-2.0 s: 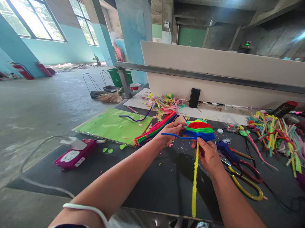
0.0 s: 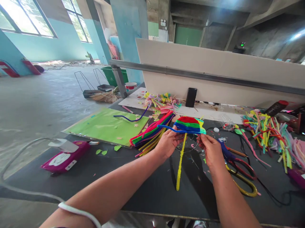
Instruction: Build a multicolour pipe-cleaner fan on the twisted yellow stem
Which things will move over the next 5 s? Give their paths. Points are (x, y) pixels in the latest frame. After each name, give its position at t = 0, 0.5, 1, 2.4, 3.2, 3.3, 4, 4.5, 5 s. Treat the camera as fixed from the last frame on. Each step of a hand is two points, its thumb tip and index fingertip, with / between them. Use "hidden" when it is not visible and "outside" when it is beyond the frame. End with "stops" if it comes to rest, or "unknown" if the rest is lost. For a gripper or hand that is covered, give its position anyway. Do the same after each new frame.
multicolour pipe-cleaner fan with yellow stem: (187, 129) (190, 130) (192, 131) (196, 134) stops
left hand: (179, 128)/(181, 129) (181, 129)/(185, 131) (182, 131)/(187, 133) (184, 136)/(186, 129) (194, 145)/(185, 130) (193, 142)/(185, 131) (187, 136)/(185, 135) (184, 132)/(184, 135) (183, 132)/(177, 131)
right hand: (201, 135)/(199, 135) (203, 135)/(202, 136) (200, 135)/(201, 131) (197, 139)/(198, 137) (195, 139)/(198, 137) stops

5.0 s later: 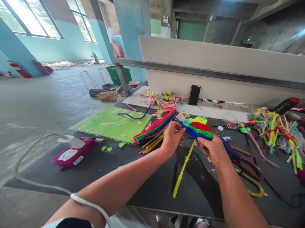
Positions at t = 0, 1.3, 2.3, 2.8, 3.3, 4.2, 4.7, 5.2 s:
multicolour pipe-cleaner fan with yellow stem: (198, 133) (198, 133) (196, 133) (195, 133) (190, 128) (199, 130) stops
left hand: (186, 129)/(180, 129) (187, 129)/(185, 131) (189, 133)/(187, 134) (191, 136)/(190, 135) (187, 132)/(185, 129) (182, 138)/(191, 131) (192, 139)/(191, 134) (192, 138)/(192, 138)
right hand: (198, 138)/(201, 137) (197, 137)/(199, 136) (196, 137)/(199, 135) (195, 137)/(197, 135) (202, 132)/(199, 134) (200, 138)/(202, 136) (199, 138)/(200, 136) (197, 139)/(198, 137)

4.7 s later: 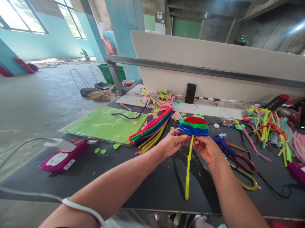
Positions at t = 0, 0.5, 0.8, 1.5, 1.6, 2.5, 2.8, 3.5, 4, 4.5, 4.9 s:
multicolour pipe-cleaner fan with yellow stem: (193, 129) (194, 129) (191, 128) (191, 127) (193, 126) (185, 128) (181, 138) (177, 144) stops
left hand: (188, 138)/(188, 133) (189, 136)/(189, 136) (186, 134)/(186, 136) (187, 134)/(189, 133) (188, 136)/(191, 133) (183, 128)/(183, 131) (181, 138)/(175, 142) (170, 141)/(174, 141) (173, 145)/(174, 147) (176, 145)/(177, 145) (176, 146)/(177, 146)
right hand: (195, 136)/(196, 134) (194, 138)/(194, 136) (194, 136)/(194, 134) (189, 137)/(192, 132) (190, 138)/(193, 133) (191, 138)/(189, 134) (199, 133)/(197, 132) (185, 142)/(182, 142) (184, 149)/(180, 148) (182, 149)/(180, 147) (181, 149)/(180, 147)

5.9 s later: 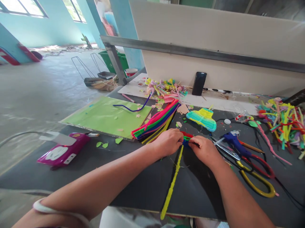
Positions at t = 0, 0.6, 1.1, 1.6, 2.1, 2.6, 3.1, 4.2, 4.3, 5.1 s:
multicolour pipe-cleaner fan with yellow stem: (186, 141) (187, 141) (184, 141) (185, 142) (184, 144) (186, 143) (188, 144) (211, 127) (213, 129) (197, 142)
left hand: (181, 142)/(181, 143) (186, 148)/(185, 147) (184, 135)/(190, 135) (183, 142)/(187, 144) (182, 142)/(184, 142) (180, 147)/(179, 151) (179, 165)/(188, 167) (187, 135)/(191, 120) (186, 135)/(192, 123) (189, 138)/(194, 142)
right hand: (190, 144)/(188, 145) (189, 141)/(186, 143) (190, 142)/(187, 142) (185, 147)/(183, 148) (187, 146)/(184, 146) (190, 144)/(189, 147) (206, 132)/(203, 127) (216, 128)/(213, 124) (218, 128)/(216, 124) (202, 135)/(198, 130)

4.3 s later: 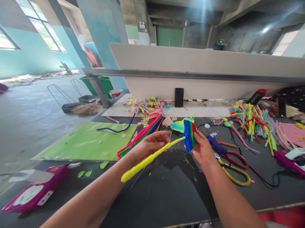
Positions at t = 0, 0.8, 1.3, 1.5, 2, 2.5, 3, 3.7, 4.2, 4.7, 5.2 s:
multicolour pipe-cleaner fan with yellow stem: (188, 136) (178, 149) (166, 134) (169, 136) (171, 136) (172, 137) (175, 138) (174, 141) (173, 141) (169, 143) (175, 149)
left hand: (165, 145)/(170, 134) (170, 147)/(176, 150) (159, 138)/(164, 137) (163, 140)/(167, 138) (166, 141)/(167, 137) (167, 143)/(168, 138) (167, 141)/(168, 140) (164, 137)/(164, 143) (164, 137)/(164, 143) (164, 139)/(165, 144) (168, 149)/(175, 150)
right hand: (193, 134)/(191, 131) (181, 142)/(178, 139) (181, 140)/(175, 136) (184, 139)/(174, 139) (177, 145)/(175, 143) (178, 144)/(178, 143) (179, 142)/(181, 143) (176, 144)/(180, 148) (179, 142)/(176, 143) (183, 140)/(178, 134) (182, 145)/(180, 144)

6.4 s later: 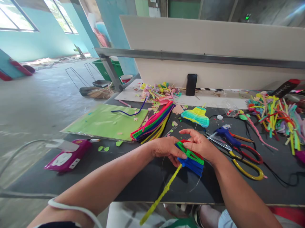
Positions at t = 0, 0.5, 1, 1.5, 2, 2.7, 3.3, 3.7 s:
multicolour pipe-cleaner fan with yellow stem: (190, 161) (190, 162) (189, 163) (187, 157) (187, 157) (175, 128) (189, 114) (200, 109)
left hand: (186, 158)/(186, 158) (186, 161)/(187, 158) (187, 161)/(189, 158) (185, 141)/(188, 153) (185, 156)/(188, 154) (172, 121)/(177, 126) (181, 111)/(186, 112) (181, 111)/(180, 108)
right hand: (184, 145)/(180, 134) (185, 144)/(182, 134) (182, 146)/(179, 136) (189, 136)/(182, 128) (185, 142)/(182, 130) (200, 126)/(197, 118) (193, 130)/(194, 120) (204, 127)/(204, 117)

